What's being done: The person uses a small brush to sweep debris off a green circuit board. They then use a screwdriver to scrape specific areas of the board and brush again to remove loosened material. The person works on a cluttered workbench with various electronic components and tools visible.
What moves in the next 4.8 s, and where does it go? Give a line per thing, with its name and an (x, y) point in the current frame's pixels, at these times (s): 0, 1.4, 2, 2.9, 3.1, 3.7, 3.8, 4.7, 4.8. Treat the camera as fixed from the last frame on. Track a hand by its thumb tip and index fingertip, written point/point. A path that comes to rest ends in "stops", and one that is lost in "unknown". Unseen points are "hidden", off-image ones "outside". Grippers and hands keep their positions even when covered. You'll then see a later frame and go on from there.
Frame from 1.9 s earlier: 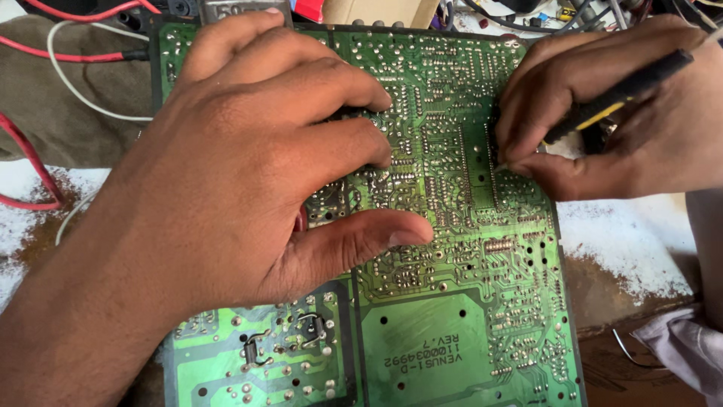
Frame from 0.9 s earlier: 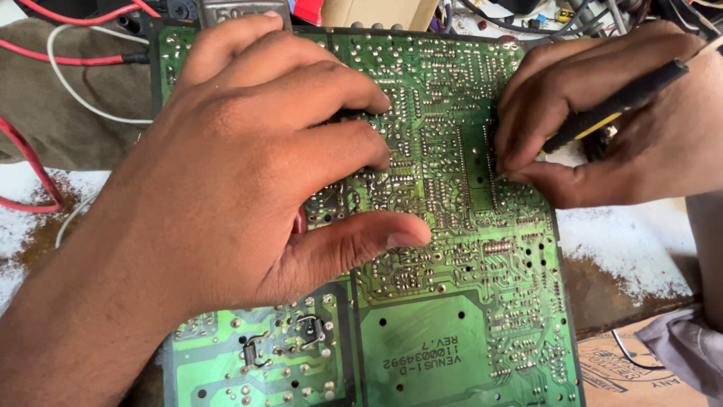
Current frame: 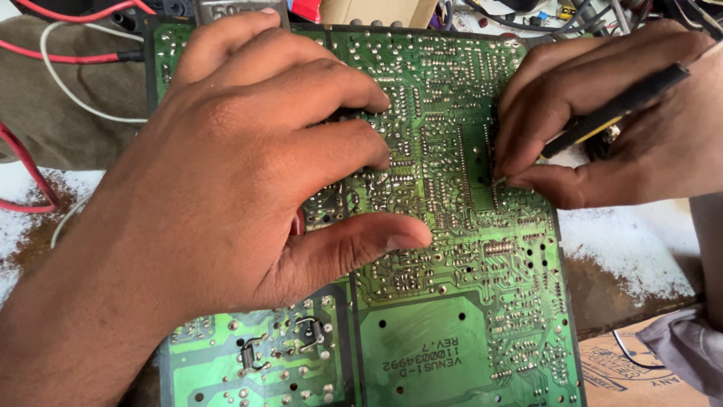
black and yellow screwdriver: (606, 115) (598, 117) (604, 132) (613, 133) (607, 132) (607, 129) (605, 130) (602, 125) (601, 125)
right hand: (518, 180)/(523, 164) (520, 184)/(521, 171) (513, 189)/(518, 174) (516, 187)/(522, 174) (516, 188)/(520, 174) (520, 190)/(523, 180) (519, 190)/(521, 178) (519, 188)/(516, 177) (518, 188)/(515, 176)

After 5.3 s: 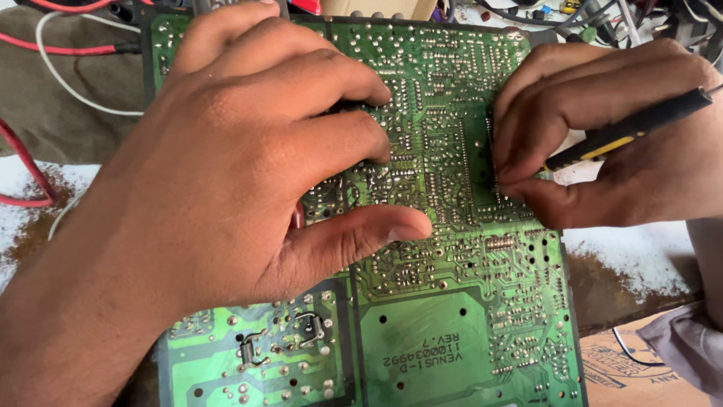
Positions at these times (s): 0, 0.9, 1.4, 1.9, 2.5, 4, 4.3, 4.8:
black and yellow screwdriver: (617, 135) (626, 135) (622, 134) (621, 131) (624, 133) (625, 143) stops
right hand: (509, 187)/(528, 175) (513, 185)/(533, 175) (512, 184)/(529, 175) (517, 189)/(534, 178) (512, 192)/(531, 179) (511, 197)/(535, 187) (515, 197)/(534, 188) (518, 199)/(551, 191)

